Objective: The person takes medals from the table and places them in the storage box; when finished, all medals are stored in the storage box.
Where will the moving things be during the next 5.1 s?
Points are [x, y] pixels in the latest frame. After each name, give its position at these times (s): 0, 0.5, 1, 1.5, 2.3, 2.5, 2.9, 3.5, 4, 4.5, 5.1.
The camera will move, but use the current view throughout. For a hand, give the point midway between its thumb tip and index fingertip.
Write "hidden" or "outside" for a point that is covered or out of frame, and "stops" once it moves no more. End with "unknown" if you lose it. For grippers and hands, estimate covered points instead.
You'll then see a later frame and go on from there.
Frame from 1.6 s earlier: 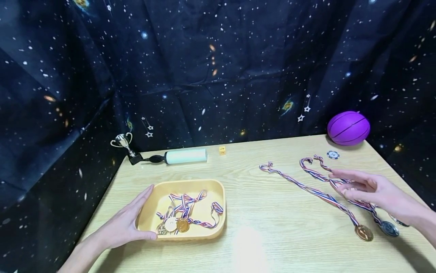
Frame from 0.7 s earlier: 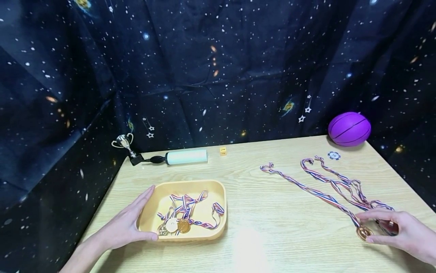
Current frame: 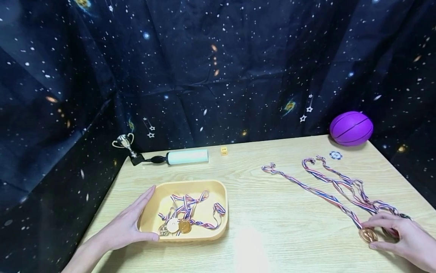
bronze medal with striped ribbon: [369, 235] [368, 229] [361, 199] [332, 160] [276, 128] [266, 117] [245, 100] [212, 104] [190, 136] [190, 178] [192, 169]
right hand: [358, 235] [359, 226] [351, 198] [324, 162] [269, 130] [259, 119] [239, 104] [206, 107] [186, 138] [186, 178] [189, 170]

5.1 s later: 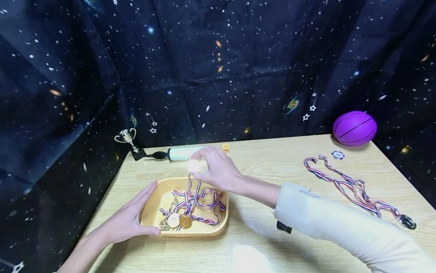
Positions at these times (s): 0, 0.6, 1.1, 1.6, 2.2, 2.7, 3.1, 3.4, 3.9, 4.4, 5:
bronze medal with striped ribbon: [194, 166] [192, 207] [195, 220] [195, 223] stops
right hand: [191, 167] [188, 205] [191, 218] [189, 187] [226, 149] [284, 137] [340, 155] [365, 180] [381, 209] [383, 223] [382, 225]

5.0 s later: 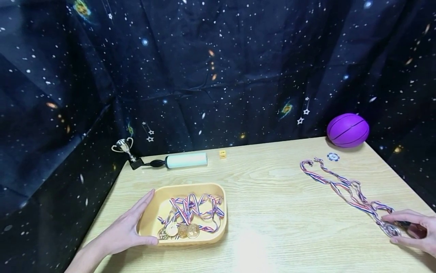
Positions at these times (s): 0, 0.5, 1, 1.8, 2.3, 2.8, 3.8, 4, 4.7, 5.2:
silver medal with striped ribbon: [392, 231] [391, 231] [383, 211] [362, 148] [330, 121] [284, 101] [204, 124] [201, 138] [197, 174] [196, 201]
right hand: [379, 225] [378, 227] [371, 208] [351, 148] [321, 123] [278, 106] [198, 128] [195, 140] [191, 175] [188, 202]

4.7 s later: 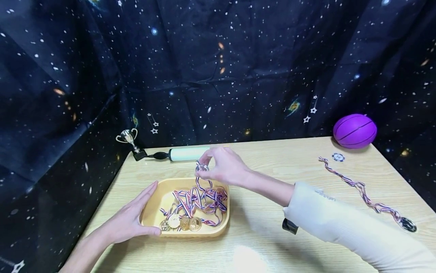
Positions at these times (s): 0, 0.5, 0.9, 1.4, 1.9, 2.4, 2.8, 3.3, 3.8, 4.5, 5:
silver medal with striped ribbon: [202, 168] [199, 195] [198, 210] [202, 223] stops
right hand: [196, 169] [192, 196] [195, 210] [194, 213] [202, 189] [224, 171] [251, 166] [304, 163] [350, 175] [389, 207] [397, 219]

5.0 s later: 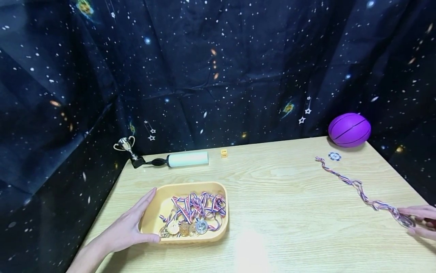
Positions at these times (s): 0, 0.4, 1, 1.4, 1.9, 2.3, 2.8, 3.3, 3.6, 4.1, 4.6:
silver medal with striped ribbon: [406, 221] [407, 221] [396, 208] [387, 169] [344, 133] [306, 123] [263, 113] [224, 112] [208, 120] [198, 123] [199, 153]
right hand: [395, 216] [397, 217] [387, 207] [379, 169] [338, 135] [301, 125] [260, 115] [222, 115] [205, 122] [195, 125] [198, 154]

